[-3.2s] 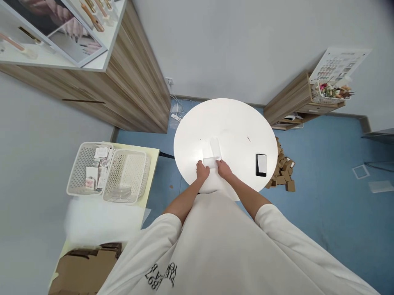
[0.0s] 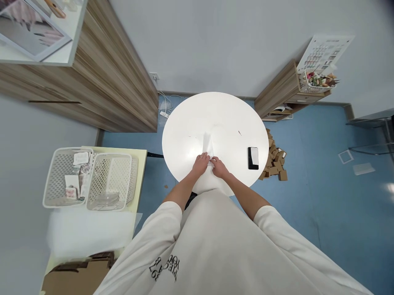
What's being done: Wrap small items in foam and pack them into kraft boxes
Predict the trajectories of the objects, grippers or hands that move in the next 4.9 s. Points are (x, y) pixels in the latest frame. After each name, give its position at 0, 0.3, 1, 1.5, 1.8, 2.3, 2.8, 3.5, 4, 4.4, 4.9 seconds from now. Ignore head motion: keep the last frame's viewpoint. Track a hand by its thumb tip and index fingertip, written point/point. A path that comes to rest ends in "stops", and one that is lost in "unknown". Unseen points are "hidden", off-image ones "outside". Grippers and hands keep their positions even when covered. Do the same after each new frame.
small item in white foam wrap: (208, 147) (208, 154) (206, 152) (204, 152) (205, 151) (200, 149) (180, 145) stops
left hand: (205, 165)/(209, 159) (206, 173)/(209, 165) (204, 164)/(205, 162) (202, 173)/(206, 162) (202, 174)/(207, 161) (195, 171)/(198, 158) (177, 165)/(178, 152) (178, 169)/(180, 157) (193, 204)/(191, 192) (178, 236)/(174, 223) (113, 289)/(103, 280)
right hand: (215, 168)/(209, 161) (215, 173)/(210, 169) (211, 164)/(208, 162) (209, 158)/(208, 156) (211, 166)/(209, 158) (202, 167)/(201, 156) (182, 161)/(181, 149) (193, 168)/(193, 160) (202, 199)/(200, 190) (190, 224)/(186, 214) (129, 267)/(123, 259)

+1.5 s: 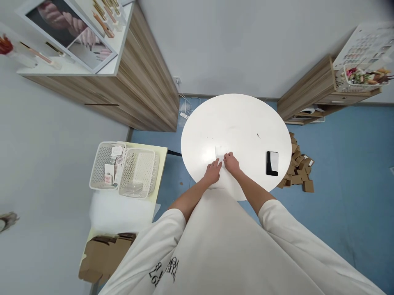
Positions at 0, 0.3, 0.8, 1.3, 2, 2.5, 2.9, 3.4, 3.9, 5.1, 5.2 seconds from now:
small item in white foam wrap: (220, 153) (221, 152) (216, 150) (197, 145) stops
brown kraft mailer box: (103, 256) (103, 256) (103, 256) (103, 256) (103, 256) (103, 256) (103, 256) (103, 256) (113, 253) (84, 271) (78, 269)
left hand: (217, 174)/(222, 163) (217, 174)/(222, 163) (211, 171)/(214, 159) (193, 164)/(196, 151) (195, 168)/(197, 157) (207, 203)/(205, 191) (191, 231)/(188, 217) (135, 266)/(128, 256) (130, 278)/(122, 270) outside outside
right hand: (225, 160)/(224, 157) (226, 168)/(225, 160) (217, 167)/(217, 156) (199, 160)/(198, 149) (209, 168)/(209, 160) (216, 199)/(214, 190) (203, 221)/(200, 211) (148, 250)/(144, 242) (128, 262)/(124, 258) (74, 292)/(72, 287) (71, 292)/(64, 287)

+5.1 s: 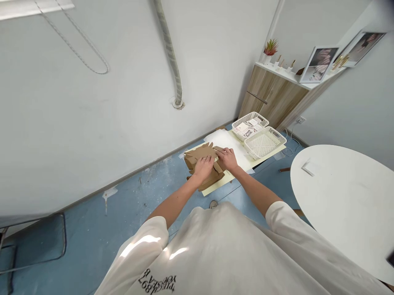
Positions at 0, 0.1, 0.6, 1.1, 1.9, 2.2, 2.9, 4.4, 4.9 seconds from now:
brown kraft mailer box: (202, 156) (205, 151) (252, 142) (331, 172) (356, 195) (351, 195) (344, 195) stops
left hand: (210, 164)/(214, 158) (212, 161)/(217, 154) (258, 159)/(267, 152) (335, 186)/(349, 185) (349, 201)/(364, 208) (345, 199)/(349, 198) (337, 197)/(338, 194) (345, 201)/(351, 197) (345, 200)/(350, 198)
right hand: (220, 156)/(215, 153) (222, 154)/(217, 150) (271, 159)/(269, 151) (354, 192)/(355, 187) (370, 218)/(373, 216) (359, 214)/(363, 212) (359, 215)/(354, 215) (391, 207)/(376, 205) (385, 206)/(378, 206)

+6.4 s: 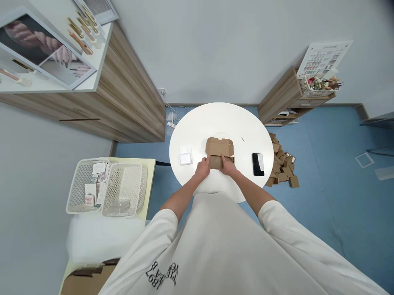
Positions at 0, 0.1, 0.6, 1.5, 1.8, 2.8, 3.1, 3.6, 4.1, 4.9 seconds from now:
left hand: (208, 166)/(210, 156) (211, 167)/(211, 156) (210, 169)/(212, 164) (209, 168)/(213, 161) (208, 168)/(212, 163) stops
right hand: (220, 169)/(223, 154) (220, 169)/(223, 153) (220, 170)/(223, 153) (220, 169)/(222, 153) (228, 169)/(230, 157) (233, 166)/(232, 159) (236, 167)/(236, 158) (232, 166)/(231, 158) (226, 170)/(226, 166) (226, 170)/(224, 161)

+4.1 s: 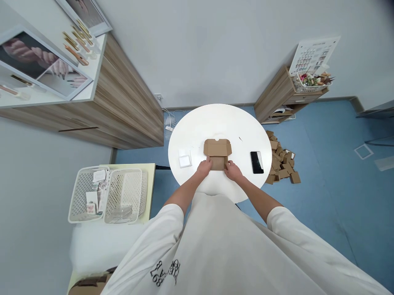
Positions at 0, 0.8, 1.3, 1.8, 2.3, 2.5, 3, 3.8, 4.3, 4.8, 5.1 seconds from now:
small item in white foam wrap: (185, 160) (185, 160) (185, 160) (186, 159) (195, 154) (215, 158) (221, 161) (219, 163) stops
left hand: (207, 170)/(211, 164) (208, 170)/(211, 165) (196, 161)/(195, 156) (185, 161)/(178, 160) (196, 159)/(194, 155) (210, 164)/(209, 158) (217, 164)/(219, 159) (218, 171)/(220, 163) (203, 155)/(200, 150) (206, 152)/(205, 149) (201, 148)/(205, 149)
right hand: (226, 169)/(225, 166) (225, 170)/(223, 161) (225, 169)/(222, 157) (226, 169)/(222, 157) (225, 169)/(223, 158) (225, 169)/(223, 159) (226, 168)/(223, 157) (225, 169)/(223, 157) (230, 158)/(232, 151) (230, 150)/(231, 147) (237, 147)/(230, 148)

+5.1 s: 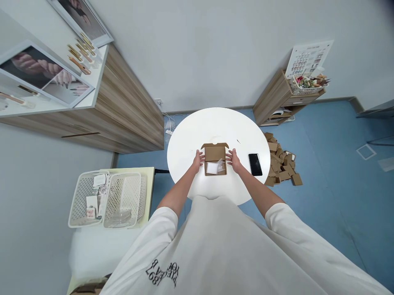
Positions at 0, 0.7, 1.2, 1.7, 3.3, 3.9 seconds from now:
brown kraft mailer box: (215, 159) (211, 164) (211, 163) (211, 161) (211, 161) (211, 171)
left hand: (198, 151)/(203, 152) (203, 169)/(204, 164) (205, 172)/(201, 159) (201, 163)/(201, 158) (200, 168)/(197, 155) (201, 182)/(200, 170)
right hand: (235, 150)/(228, 151) (219, 170)/(219, 167) (223, 171)/(223, 160) (223, 165)/(222, 157) (221, 166)/(227, 155) (220, 178)/(224, 171)

